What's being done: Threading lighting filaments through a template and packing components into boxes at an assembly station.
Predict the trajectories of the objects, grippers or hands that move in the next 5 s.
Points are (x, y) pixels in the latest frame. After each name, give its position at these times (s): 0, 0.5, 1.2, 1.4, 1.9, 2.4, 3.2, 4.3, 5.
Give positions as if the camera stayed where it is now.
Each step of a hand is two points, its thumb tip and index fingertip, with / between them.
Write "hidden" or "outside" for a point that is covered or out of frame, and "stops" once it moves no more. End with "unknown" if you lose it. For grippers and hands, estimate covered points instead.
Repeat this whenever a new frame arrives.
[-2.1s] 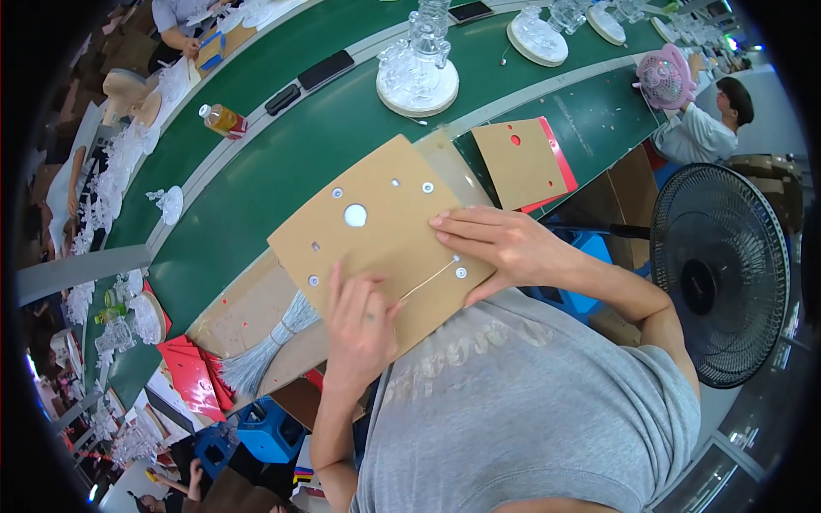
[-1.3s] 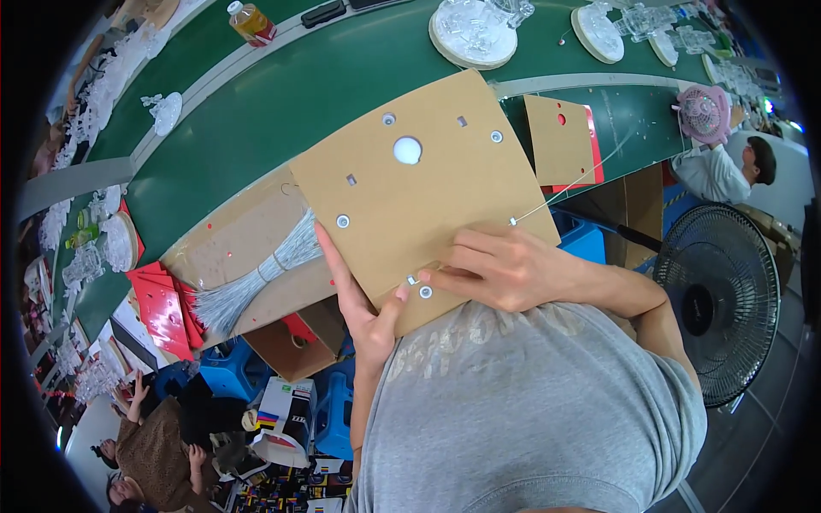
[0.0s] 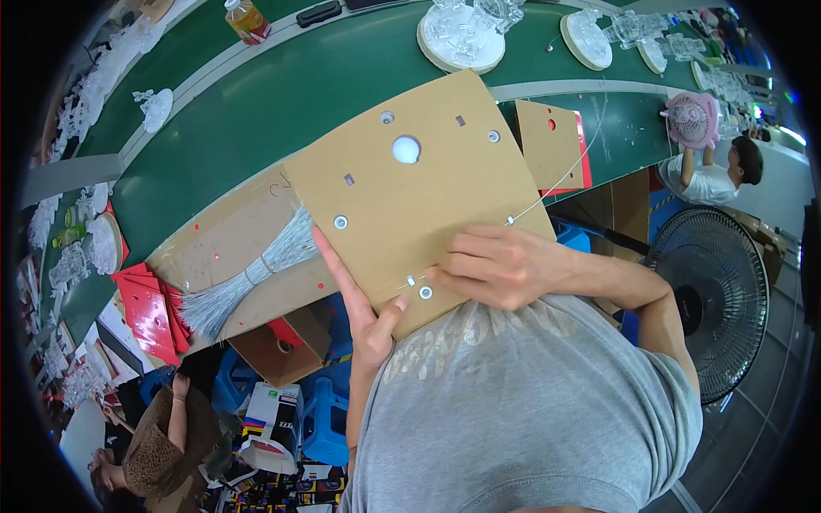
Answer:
brown and red cardboard template: (418, 199) (418, 197) (418, 195) (424, 195) (430, 187) (434, 211) (435, 214) stops
thin silver wire: (545, 194) (540, 200) (537, 207) (539, 205) (545, 168) (564, 206) (546, 213) stops
left hand: (404, 303)/(312, 228) (401, 295)/(342, 240) (377, 256)/(364, 241) (378, 241)/(310, 195) (440, 244)/(461, 183) (451, 245)/(449, 177) (462, 244)/(450, 166) stops
right hand: (464, 283)/(437, 270) (457, 287)/(428, 272) (447, 284)/(420, 273) (462, 278)/(447, 264) (642, 85)/(625, 58) (510, 113)/(493, 101) (497, 164)/(479, 153) (500, 165)/(489, 152) (496, 162)/(473, 154)

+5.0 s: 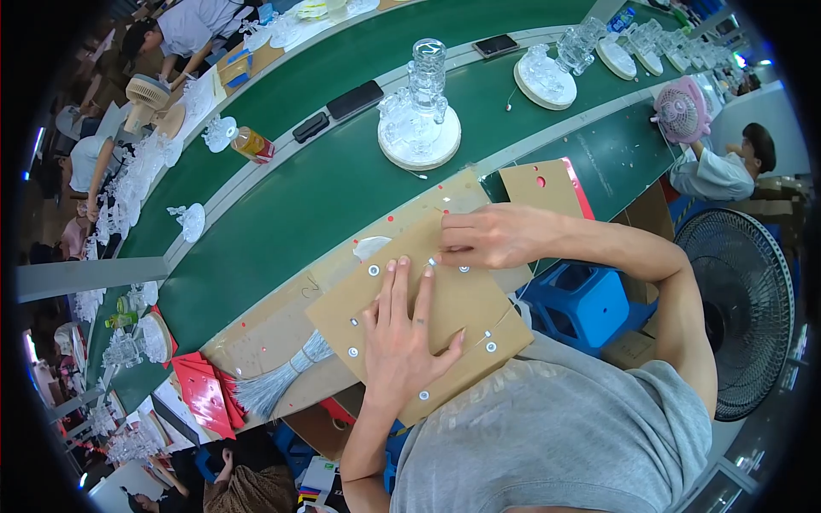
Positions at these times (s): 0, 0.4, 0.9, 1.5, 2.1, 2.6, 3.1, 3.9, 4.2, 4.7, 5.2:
thin silver wire: (526, 287) (516, 296) (519, 215) (462, 245) (474, 244) (473, 244) (471, 248) (462, 256) (463, 263) (458, 260) (457, 268)
left hand: (455, 333)/(427, 271) (450, 322)/(412, 261) (420, 267)/(415, 265) (376, 296)/(371, 297) (360, 318)/(312, 271) (361, 316)/(318, 269) (363, 315)/(320, 267) (361, 326)/(314, 271) (361, 318)/(334, 277) (339, 299)/(341, 292) (336, 312)/(339, 309)
right hand: (468, 254)/(444, 253) (467, 256)/(452, 250) (458, 297)/(447, 278) (455, 287)/(441, 275) (407, 302)/(379, 298) (413, 307)/(382, 295) (414, 305)/(388, 294) (402, 305)/(373, 297) (398, 307)/(381, 298) (475, 311)/(482, 276) (472, 327)/(471, 293)

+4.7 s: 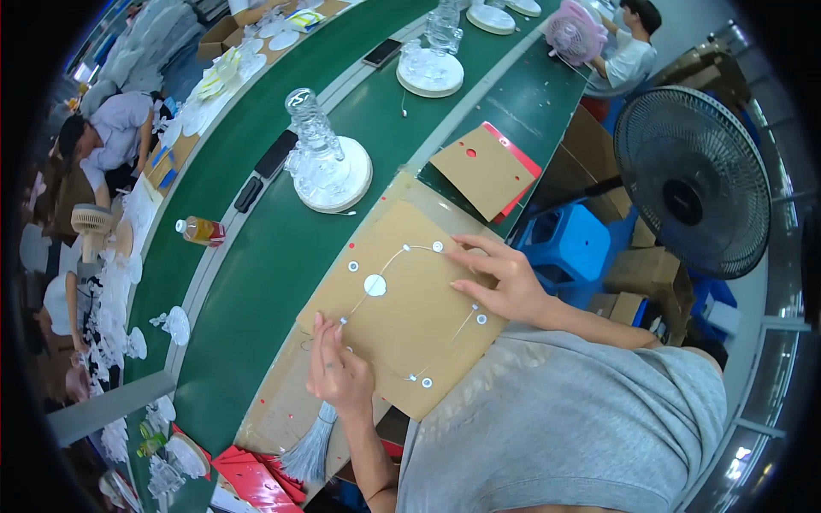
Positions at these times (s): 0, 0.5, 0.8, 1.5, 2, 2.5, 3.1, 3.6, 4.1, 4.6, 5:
brown and red cardboard template: (403, 308) (406, 306) (401, 305) (395, 319) (424, 330) (423, 329) (423, 323) (423, 319) (421, 321) (425, 322) (415, 321)
thin silver wire: (423, 249) (425, 255) (426, 256) (400, 373) (365, 305) (371, 309) (374, 305) (373, 303) (371, 303) (371, 297) (462, 348)
left hand: (334, 330)/(333, 323) (335, 341)/(336, 338) (330, 343)/(333, 339) (348, 342)/(305, 331) (362, 327)/(355, 322) (365, 316)/(363, 310) (366, 317)/(363, 316) (367, 314)/(367, 307) (365, 314)/(364, 306) (368, 315)/(364, 310) (373, 317)/(359, 296)
right hand: (460, 288)/(451, 254) (465, 304)/(448, 273) (476, 308)/(456, 282) (369, 290)/(345, 264) (387, 288)/(375, 292) (387, 295)/(378, 297) (388, 287)/(382, 287) (388, 293)/(383, 291) (387, 297)/(381, 294) (394, 296)/(386, 294) (393, 284)/(391, 284)

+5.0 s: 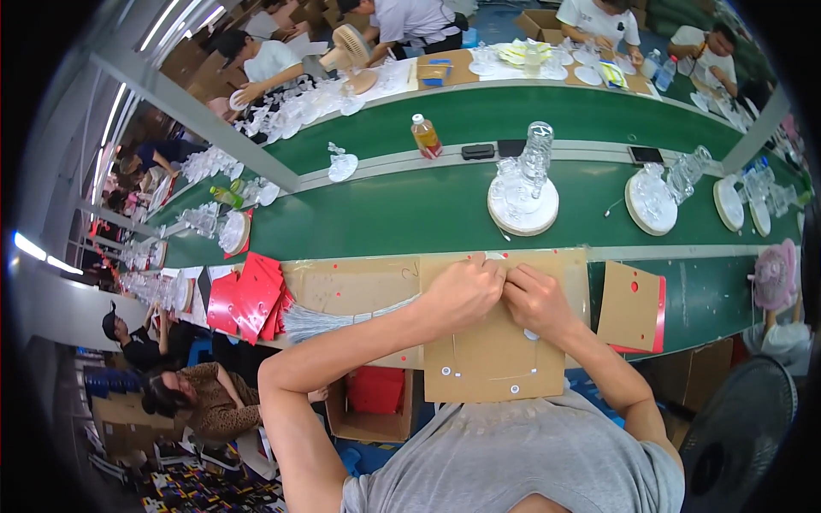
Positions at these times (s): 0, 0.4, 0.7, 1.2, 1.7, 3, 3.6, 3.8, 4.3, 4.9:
brown and red cardboard template: (493, 328) (493, 327) (493, 324) (503, 326) (502, 327) (508, 325) (510, 321) (516, 311) (368, 183) (393, 221)
clear ornament with round white base: hidden hidden hidden hidden hidden hidden hidden hidden (418, 179) (366, 224)
thin silver wire: (494, 376) (501, 378) (510, 373) (539, 314) (503, 371) (546, 316) (546, 299) (555, 284) hidden hidden
left hand: (474, 298)/(483, 277) (485, 298)/(484, 286) (479, 301)/(478, 286) (505, 305)/(496, 291) (475, 293)/(479, 276) (474, 309)/(500, 284) (481, 295)/(501, 274) (477, 275)/(492, 255) (320, 338)/(319, 329) (363, 334)/(364, 326)
right hand: (507, 294)/(508, 292) (507, 287)/(510, 283) (503, 284)/(501, 279) (504, 277)/(502, 275) (510, 284)/(509, 272) (506, 284)/(508, 262) (569, 256)/(564, 221) (541, 333)/(540, 305) (404, 186)/(407, 174) (335, 192)/(342, 182)

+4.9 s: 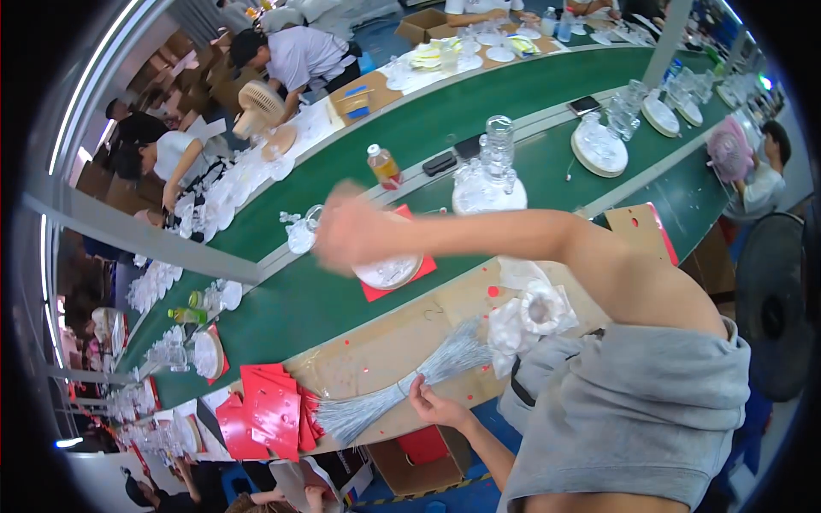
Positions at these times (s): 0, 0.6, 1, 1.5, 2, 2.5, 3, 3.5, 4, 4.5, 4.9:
brown and red cardboard template: (636, 228) (636, 228) (636, 228) (636, 228) (636, 228) (636, 228) (654, 245) (695, 157) (589, 266) (587, 277) (579, 284)
clear ornament with round white base: (382, 263) (410, 233) stops
clear ornament with round white base: (491, 180) (514, 222) (475, 320) (545, 287) (572, 279) (556, 282) (531, 264) (543, 272) (511, 327) hidden hidden
left hand: (423, 384)/(419, 375) (445, 272)/(472, 251) (464, 351)/(449, 316) (525, 298)/(518, 265) (532, 293)/(511, 274) (542, 339)/(544, 353) (541, 324)/(550, 344) (549, 333)/(558, 353) (557, 340)/(565, 363) (540, 363)/(556, 352) (534, 350)/(553, 346)
right hand: (339, 236)/(342, 221) (653, 273)/(659, 227) (542, 320)/(541, 294) (627, 332)/(607, 336) (598, 321)/(593, 315) (584, 338)/(578, 330) (628, 260)/(647, 241) (713, 241)/(715, 214) (635, 319)/(614, 304) (603, 343)/(594, 324) (604, 355)/(592, 333)

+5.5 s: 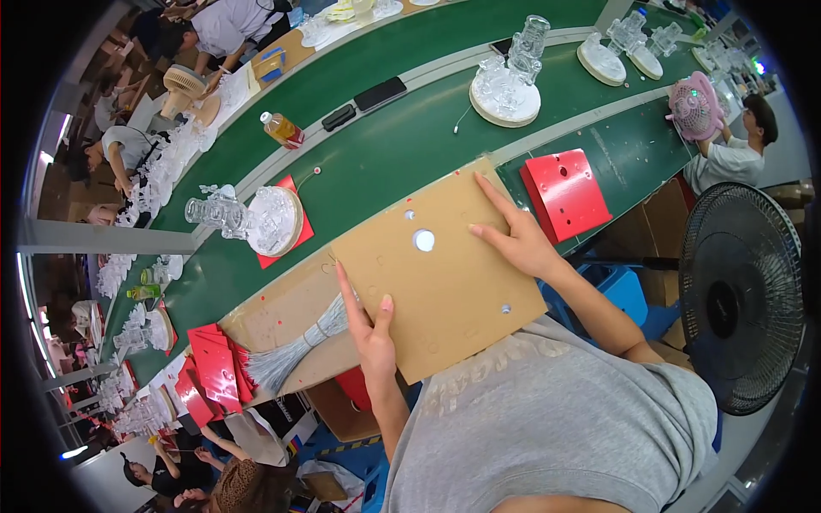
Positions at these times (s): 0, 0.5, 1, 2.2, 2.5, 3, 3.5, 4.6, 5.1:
brown and red cardboard template: (437, 272) (429, 264) (423, 260) (417, 249) (415, 252) (420, 269) (422, 273) (414, 263) (411, 253)
left hand: (387, 296)/(335, 263) (377, 285)/(340, 246) (370, 274)/(344, 237) (412, 324)/(373, 264) (417, 328)/(388, 269) (396, 296)/(366, 259) (475, 315)/(445, 263) (493, 316)/(461, 253) (466, 314)/(454, 262)
right hand: (474, 228)/(475, 173) (472, 231)/(472, 174) (476, 233)/(471, 172) (489, 292)/(467, 253) (490, 288)/(495, 280) (488, 306)/(471, 285) (398, 206)/(385, 207) (429, 165)/(426, 171) (538, 194)/(520, 190)

